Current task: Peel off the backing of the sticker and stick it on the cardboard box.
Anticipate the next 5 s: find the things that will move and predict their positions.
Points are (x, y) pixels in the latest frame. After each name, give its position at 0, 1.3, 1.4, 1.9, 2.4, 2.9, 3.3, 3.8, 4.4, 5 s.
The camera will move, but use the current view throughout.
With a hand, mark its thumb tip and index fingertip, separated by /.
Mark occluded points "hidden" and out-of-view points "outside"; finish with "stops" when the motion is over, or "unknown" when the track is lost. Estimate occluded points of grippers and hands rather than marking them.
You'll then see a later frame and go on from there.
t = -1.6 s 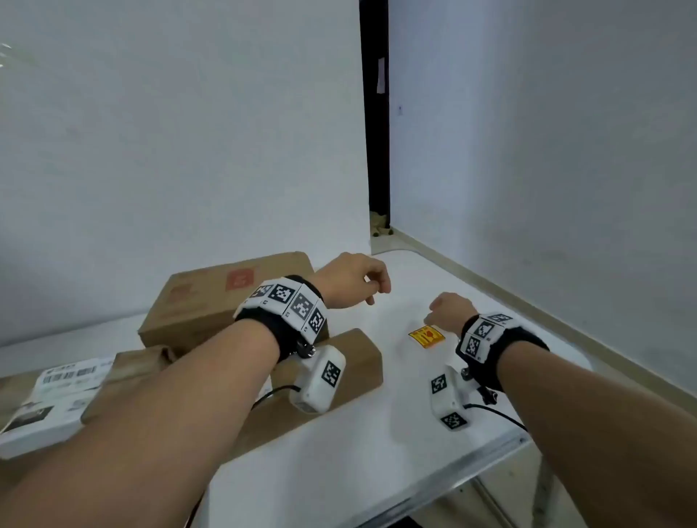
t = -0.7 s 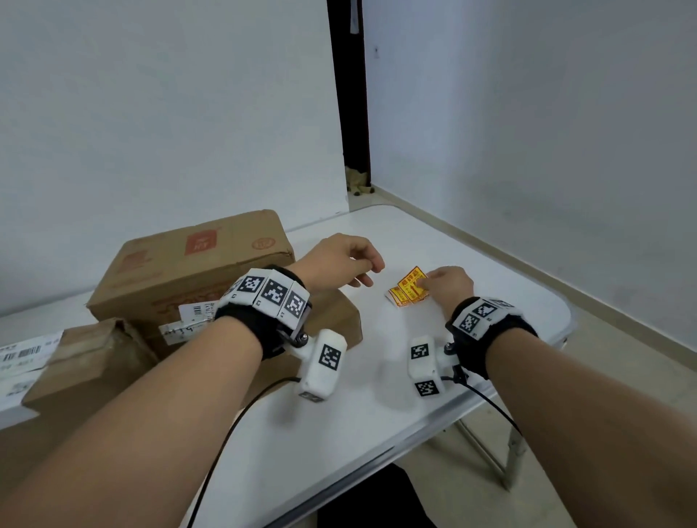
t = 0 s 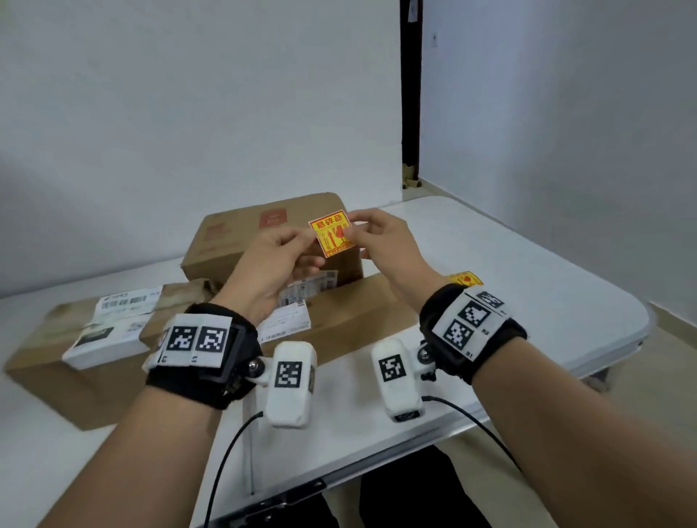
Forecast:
yellow and red fragile sticker: (332, 233) (327, 262) (329, 263) (326, 257) (323, 286) (324, 291) (324, 296) (323, 289) stops
left hand: (313, 232)/(323, 234) (302, 274)/(309, 276) (303, 276)/(311, 278) (304, 270)/(312, 272) (316, 268)/(323, 270) (316, 274)/(324, 274) (317, 275)/(325, 278) (318, 271)/(325, 271) (319, 275)/(326, 278) (316, 267)/(322, 272)
right hand: (349, 229)/(346, 220) (326, 249)/(318, 238) (326, 249)/(318, 239) (327, 255)/(324, 243) (323, 266)/(317, 267) (323, 271)/(314, 275) (322, 272)/(318, 279) (325, 268)/(321, 272) stops

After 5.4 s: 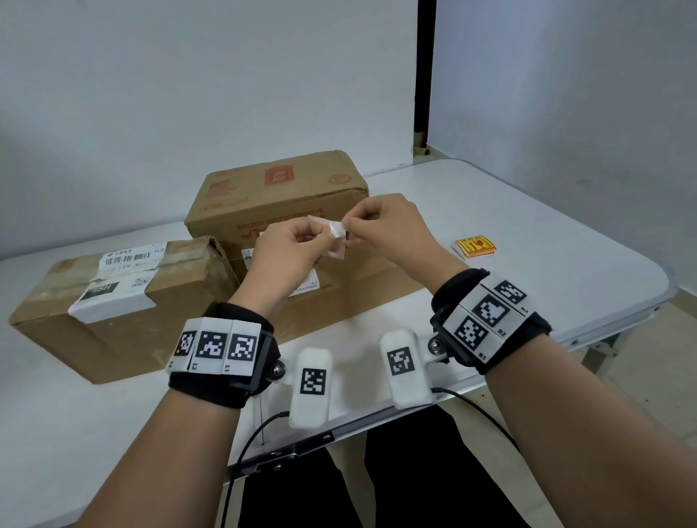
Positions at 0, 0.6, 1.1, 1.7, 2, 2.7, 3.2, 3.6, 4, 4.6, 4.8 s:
yellow and red fragile sticker: (333, 237) (323, 216) (386, 207) hidden hidden (382, 186) (324, 213) (334, 238) (342, 246) (335, 251) (336, 250)
white sticker backing paper: (339, 233) (353, 212) (446, 187) (466, 186) (448, 178) hidden hidden hidden hidden hidden hidden
left hand: (332, 232)/(339, 240) (308, 222)/(315, 221) (380, 181)/(375, 192) (412, 193)/(401, 205) (431, 170)/(429, 163) (371, 176)/(370, 181) (315, 220)/(316, 219) (312, 246)/(319, 240) (335, 296)/(315, 248) (325, 273)/(323, 261) (325, 267)/(328, 263)
right hand: (352, 226)/(344, 232) (373, 210)/(367, 216) (455, 212)/(451, 207) (483, 206)/(475, 204) (466, 196)/(461, 194) (407, 166)/(395, 176) (342, 191)/(338, 200) (345, 218)/(344, 222) (349, 230)/(349, 233) (346, 239)/(346, 243) (344, 238)/(344, 241)

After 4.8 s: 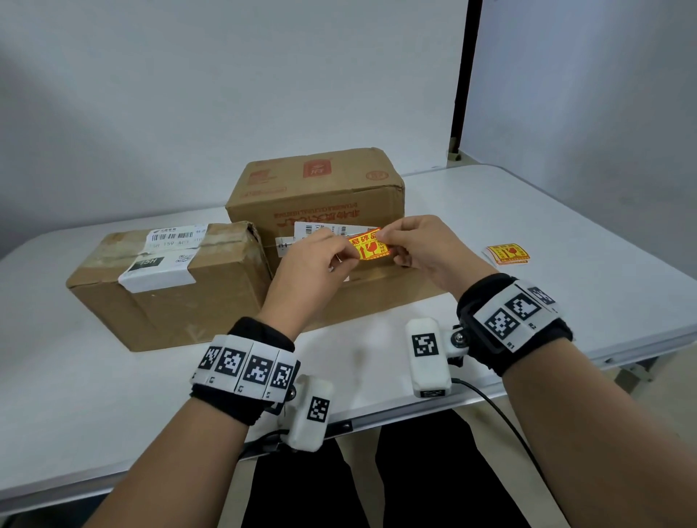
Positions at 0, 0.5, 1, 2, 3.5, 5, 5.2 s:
yellow and red fragile sticker: (368, 245) (375, 258) (375, 260) (366, 267) (371, 263) stops
left hand: (357, 260)/(360, 256) (361, 264)/(364, 265) (363, 263)/(365, 265) (358, 287)/(344, 251) (369, 266)/(344, 249) (441, 181)/(458, 195) (448, 182)/(464, 197)
right hand: (377, 234)/(377, 237) (374, 244)/(376, 247) (375, 250)/(377, 251) (366, 251)/(363, 252) (372, 262)/(381, 235) (520, 244)/(528, 238) (525, 245)/(529, 244)

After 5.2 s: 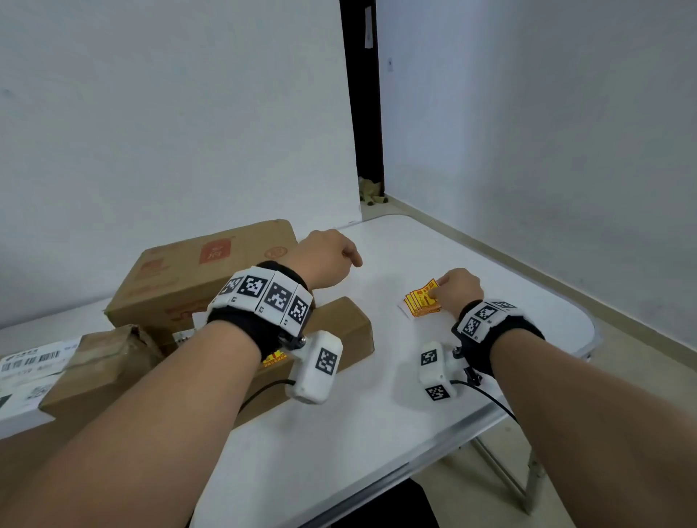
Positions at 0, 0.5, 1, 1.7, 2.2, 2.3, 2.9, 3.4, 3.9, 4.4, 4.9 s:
yellow and red fragile sticker: (423, 297) (434, 256) (286, 265) (244, 294) (233, 302) (238, 309) (251, 319) (253, 322) (254, 323) (251, 325) (247, 323)
left hand: (343, 253)/(363, 263) (335, 254)/(358, 256) (255, 270)/(268, 265) (224, 303)/(233, 306) (236, 303)/(247, 306) (238, 302)/(252, 306) (243, 306)/(254, 306) (244, 304)/(253, 305) (247, 303)/(257, 304) stops
right hand: (434, 293)/(438, 291) (442, 251)/(438, 256) (297, 248)/(291, 241) (255, 270)/(242, 260) (245, 294)/(242, 297) (249, 298)/(244, 301) (253, 299)/(247, 304) (251, 298)/(246, 302) (257, 297)/(250, 302) (252, 302)/(251, 306) (264, 299)/(254, 308)

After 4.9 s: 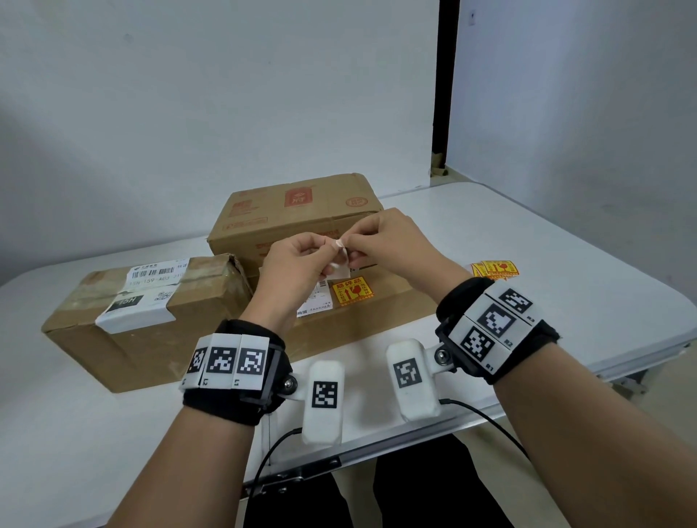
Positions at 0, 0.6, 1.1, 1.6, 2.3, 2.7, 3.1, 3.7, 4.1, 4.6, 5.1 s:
yellow and red fragile sticker: (337, 259) (356, 240) (399, 228) (418, 233) (410, 218) (405, 209) (399, 199) (309, 158) (304, 175) (298, 197) (301, 200)
white sticker backing paper: (341, 256) (365, 234) (465, 219) (464, 215) (444, 220) hidden hidden hidden hidden hidden hidden
left hand: (336, 242)/(342, 248) (341, 239)/(349, 243) (393, 208)/(395, 220) (407, 210)/(406, 225) (444, 190)/(443, 189) (438, 209)/(422, 199) (395, 183)/(392, 188) (297, 159)/(296, 163) (269, 176)/(267, 181) (278, 226)/(273, 221) (286, 207)/(283, 191)
right hand: (349, 241)/(339, 249) (380, 230)/(375, 232) (479, 228)/(479, 231) (482, 223)/(479, 227) (459, 216)/(458, 220) (437, 204)/(432, 206) (416, 170)/(407, 183) (328, 151)/(328, 158) (321, 169)/(320, 173) (309, 189)/(311, 192) (313, 191)/(319, 182)

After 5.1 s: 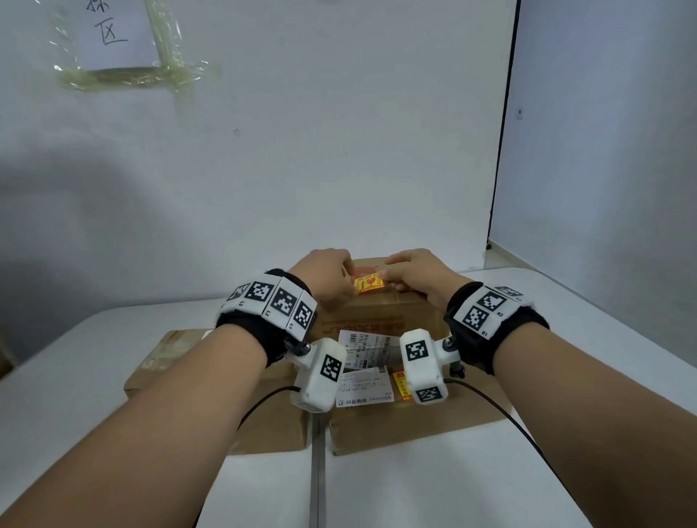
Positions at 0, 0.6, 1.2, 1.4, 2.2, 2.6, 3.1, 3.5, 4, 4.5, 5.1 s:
yellow and red fragile sticker: (368, 282) (372, 282) (379, 272) (378, 277) (368, 265) (360, 279) (359, 286) (358, 286) stops
left hand: (356, 288)/(353, 272) (361, 276)/(363, 277) (366, 270)/(369, 268) (368, 274)/(371, 272) (357, 259)/(352, 261) (350, 275)/(349, 273) (348, 284)/(352, 281) (346, 284)/(350, 282) (348, 286)/(352, 286) (340, 294)/(333, 278) (345, 304)/(330, 301)
right hand: (381, 274)/(385, 264) (376, 278)/(377, 274) (379, 267)/(378, 272) (381, 271)/(380, 271) (385, 267)/(378, 261) (371, 272)/(370, 273) (365, 276)/(366, 283) (368, 277)/(367, 281) (368, 279)/(367, 282) (375, 277)/(361, 283) (356, 300)/(337, 282)

